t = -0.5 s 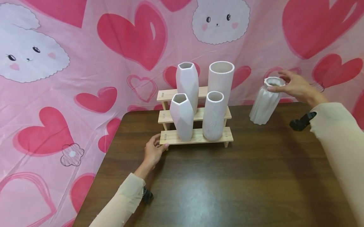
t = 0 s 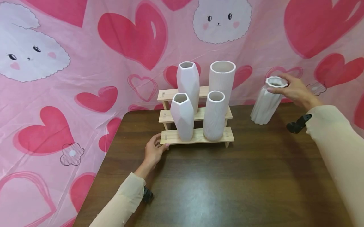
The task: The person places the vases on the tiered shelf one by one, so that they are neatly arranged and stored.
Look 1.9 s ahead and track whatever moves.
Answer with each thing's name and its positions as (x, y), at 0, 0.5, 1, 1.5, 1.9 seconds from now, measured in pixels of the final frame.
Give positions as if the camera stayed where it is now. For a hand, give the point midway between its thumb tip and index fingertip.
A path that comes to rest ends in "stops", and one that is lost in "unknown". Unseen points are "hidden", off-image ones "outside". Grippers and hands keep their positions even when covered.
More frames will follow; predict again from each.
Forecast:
white ribbed vase: (267, 101) (267, 101) (268, 100) (267, 93) (267, 81)
right hand: (274, 80) (273, 81) (275, 80) (275, 71) (278, 57)

